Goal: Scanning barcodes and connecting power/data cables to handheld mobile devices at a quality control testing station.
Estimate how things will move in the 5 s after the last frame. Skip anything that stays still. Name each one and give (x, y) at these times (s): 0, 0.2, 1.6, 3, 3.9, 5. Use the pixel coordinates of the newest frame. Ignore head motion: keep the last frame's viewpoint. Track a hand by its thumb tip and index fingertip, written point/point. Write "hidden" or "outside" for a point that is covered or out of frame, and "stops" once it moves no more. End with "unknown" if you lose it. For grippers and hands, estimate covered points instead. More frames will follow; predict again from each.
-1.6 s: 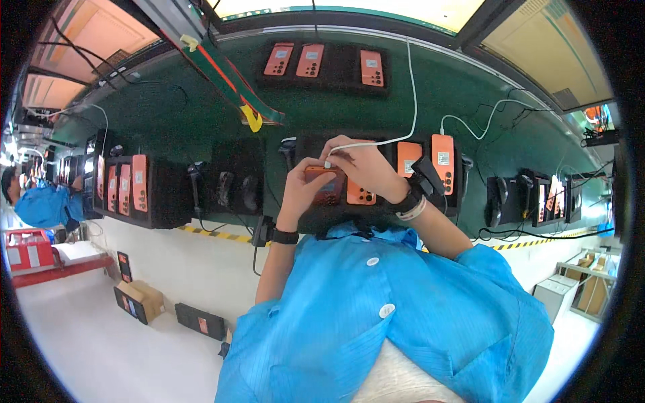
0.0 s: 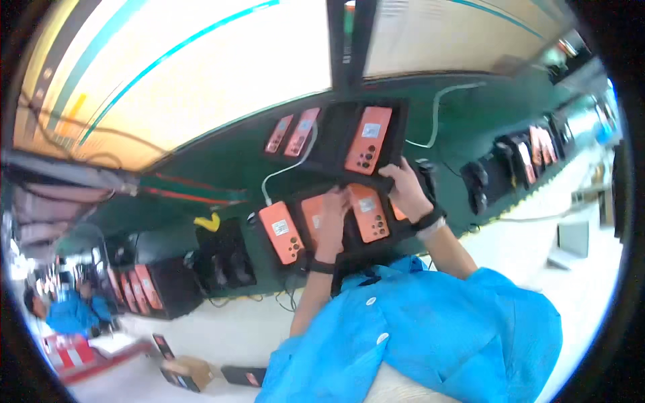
black foam tray of phones: (335, 139) (389, 162) (550, 174) (540, 156) stops
orange smartphone: (369, 140) (422, 179) (565, 181) (546, 150) (546, 150) (551, 147)
looped white charging cable: hidden hidden (551, 104) (556, 132) (573, 143) (554, 128)
black barcode scanner: hidden hidden hidden (549, 132) (561, 143) (551, 129)
left hand: (341, 204)/(347, 199) (331, 180)/(337, 171) (517, 178)/(509, 169) (522, 140)/(518, 142) (544, 145)/(538, 127) (542, 140)/(539, 132)
right hand: (379, 171)/(382, 157) (426, 229)/(435, 200) (566, 194)/(564, 191) (529, 134)/(529, 135) (559, 152)/(559, 150) (549, 137)/(546, 137)

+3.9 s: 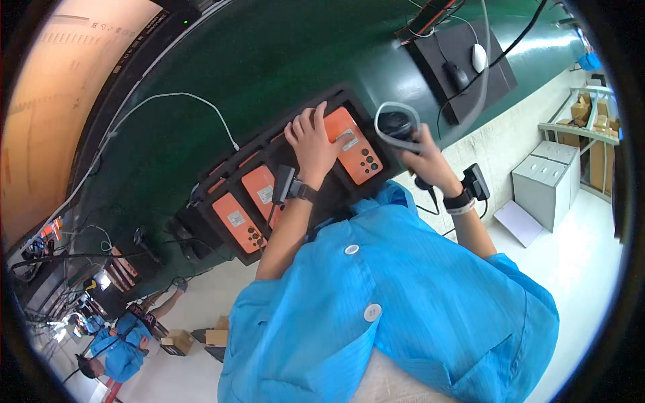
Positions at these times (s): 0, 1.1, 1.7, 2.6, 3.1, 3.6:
orange smartphone: (354, 146) (356, 148) (363, 157) (359, 156) (347, 153) (347, 153)
looped white charging cable: (470, 119) (419, 75) (422, 163) (404, 144) (390, 97) (404, 53)
white charging cable: (171, 95) (171, 95) (171, 95) (171, 95) (171, 95) (178, 68)
black barcode scanner: (401, 131) (376, 94) stops
left hand: (352, 135)/(322, 105) (339, 129)/(321, 116) (355, 141)/(349, 132) (353, 136)/(337, 125) (322, 144)/(307, 130) (217, 213)/(211, 212)
right hand: (398, 151)/(410, 138) (387, 106)/(387, 104) (353, 122)/(345, 119) (351, 124)/(347, 119) (349, 120)/(343, 111) (243, 127)/(251, 116)

